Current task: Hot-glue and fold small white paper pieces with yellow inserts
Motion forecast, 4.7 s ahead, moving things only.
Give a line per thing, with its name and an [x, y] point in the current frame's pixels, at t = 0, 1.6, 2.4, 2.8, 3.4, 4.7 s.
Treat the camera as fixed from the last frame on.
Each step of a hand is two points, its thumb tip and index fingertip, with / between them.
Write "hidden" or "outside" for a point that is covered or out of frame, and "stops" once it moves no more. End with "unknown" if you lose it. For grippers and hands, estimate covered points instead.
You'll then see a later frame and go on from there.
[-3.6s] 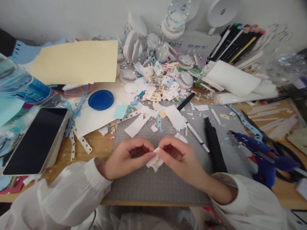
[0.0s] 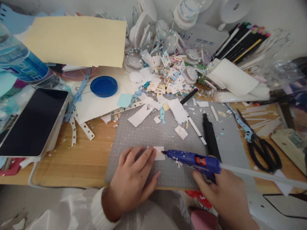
white paper piece with yellow insert: [158, 153] [169, 166] [160, 154] [160, 153] [161, 155] [160, 145]
blue hot glue gun: [198, 163] [251, 148] stops
left hand: [155, 172]/[157, 151] [172, 161]/[165, 158] [164, 146]/[156, 146] [163, 147]/[155, 146] [165, 151]/[158, 150] [164, 139]/[158, 138]
right hand: [196, 167]/[196, 162] [267, 212]/[255, 208] [171, 144]/[170, 154] [172, 149]/[171, 157] [168, 151]/[168, 159] [166, 147]/[168, 161]

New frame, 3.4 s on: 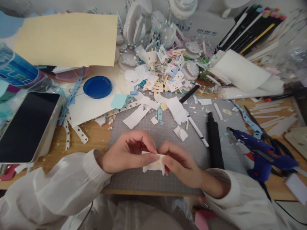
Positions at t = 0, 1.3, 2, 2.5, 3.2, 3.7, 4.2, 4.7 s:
white paper piece with yellow insert: [154, 163] [154, 150] [159, 140] [163, 141] [162, 143] [162, 143] [164, 148] [165, 155]
left hand: [158, 158]/[151, 157] [158, 144]/[152, 142] [156, 137]/[152, 136] [161, 152]/[154, 146] [158, 143]/[151, 142] [157, 140]/[155, 139] [156, 143]/[160, 142] [156, 150]/[160, 149]
right hand: [162, 158]/[163, 166] [160, 152]/[164, 167] [167, 146]/[171, 148] [169, 139]/[171, 141] [167, 139]/[168, 139] [168, 139]/[168, 138] [170, 141]/[172, 141] [171, 146]/[173, 147]

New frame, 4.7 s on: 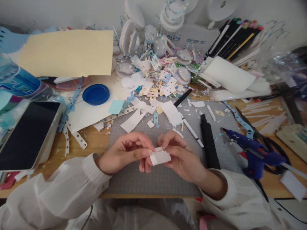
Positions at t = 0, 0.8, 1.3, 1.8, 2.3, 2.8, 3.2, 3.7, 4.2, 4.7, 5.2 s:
white paper piece with yellow insert: [160, 156] [157, 157] [160, 163] [147, 197] [153, 206] [147, 167] [144, 163] stops
blue hot glue gun: [252, 149] [252, 149] [252, 149] [252, 149] [252, 149] [252, 149] [252, 149] [286, 158] [192, 164] [186, 163] [187, 164]
left hand: [151, 151]/[154, 151] [150, 155]/[148, 150] [147, 164]/[149, 145] [144, 198]/[143, 181] [147, 198]/[158, 199] [141, 170]/[146, 169] [139, 166]/[141, 156] [139, 166]/[144, 164] stops
right hand: [165, 147]/[167, 148] [164, 155]/[167, 155] [170, 173]/[175, 176] [187, 208]/[187, 206] [160, 192]/[156, 188] [194, 177]/[191, 173] unknown

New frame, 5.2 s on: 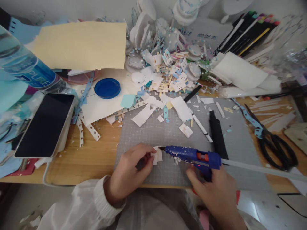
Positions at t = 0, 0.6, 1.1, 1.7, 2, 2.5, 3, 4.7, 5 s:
white paper piece with yellow insert: [157, 155] [157, 155] [155, 153] [155, 153] [155, 153] [155, 153] [155, 154] [168, 147] [165, 142]
blue hot glue gun: [197, 157] [196, 160] [204, 172] [220, 176] [207, 176] [202, 173] [201, 171] [255, 145] [255, 145]
left hand: [152, 156]/[157, 155] [151, 156]/[156, 154] [151, 155]/[154, 150] [151, 154]/[153, 148] [152, 154]/[153, 149] [152, 154]/[154, 149] [152, 154]/[154, 149] [165, 147]/[161, 136] [163, 141]/[160, 134]
right hand: [192, 164]/[197, 165] [194, 167]/[197, 164] [198, 174]/[202, 167] [205, 175]/[210, 169] [198, 175]/[202, 170] [197, 173]/[201, 166] [197, 171]/[199, 165] [256, 186]/[254, 209] [182, 121]/[179, 134]

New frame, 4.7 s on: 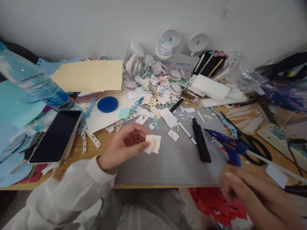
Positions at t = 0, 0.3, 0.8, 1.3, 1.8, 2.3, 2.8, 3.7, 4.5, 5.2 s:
white paper piece with yellow insert: [153, 144] [152, 142] [155, 147] [154, 150] [153, 150] [153, 149] [154, 147] [153, 151] [157, 148] [154, 139]
left hand: [151, 144]/[148, 136] [151, 142]/[148, 136] [152, 146]/[152, 139] [154, 143]/[153, 147] [155, 145]/[153, 149] [154, 144]/[153, 144] [154, 144]/[155, 145] [154, 146]/[155, 146] [155, 145]/[156, 143] [155, 147]/[156, 151]
right hand: [214, 166]/[220, 187] [164, 125]/[164, 136] [160, 142]/[165, 151] [159, 147]/[163, 154] [158, 148]/[162, 154] [159, 147]/[164, 153] [158, 146]/[162, 152] [156, 146]/[160, 152] [158, 142]/[162, 151] [160, 145]/[160, 155]

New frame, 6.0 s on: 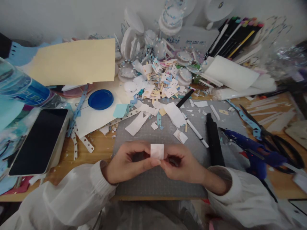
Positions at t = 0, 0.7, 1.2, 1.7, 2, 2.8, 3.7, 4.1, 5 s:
white paper piece with yellow insert: [157, 152] [150, 150] [155, 145] [152, 149] [150, 146] [149, 140] stops
white paper piece with yellow insert: [180, 136] [180, 136] [180, 136] [180, 136] [180, 136] [180, 136] [179, 120] [174, 184] [162, 183]
left hand: [160, 161]/[157, 162] [156, 150]/[154, 155] [159, 164]/[156, 139] [154, 163]/[157, 142] [152, 164]/[154, 142] [163, 152]/[167, 140] [181, 113]/[178, 126] [176, 187]/[179, 179] [153, 198]/[154, 182]
right hand: [158, 164]/[167, 167] [155, 158]/[159, 156] [165, 150]/[163, 156] [163, 157]/[160, 154] [161, 158]/[159, 150] unknown

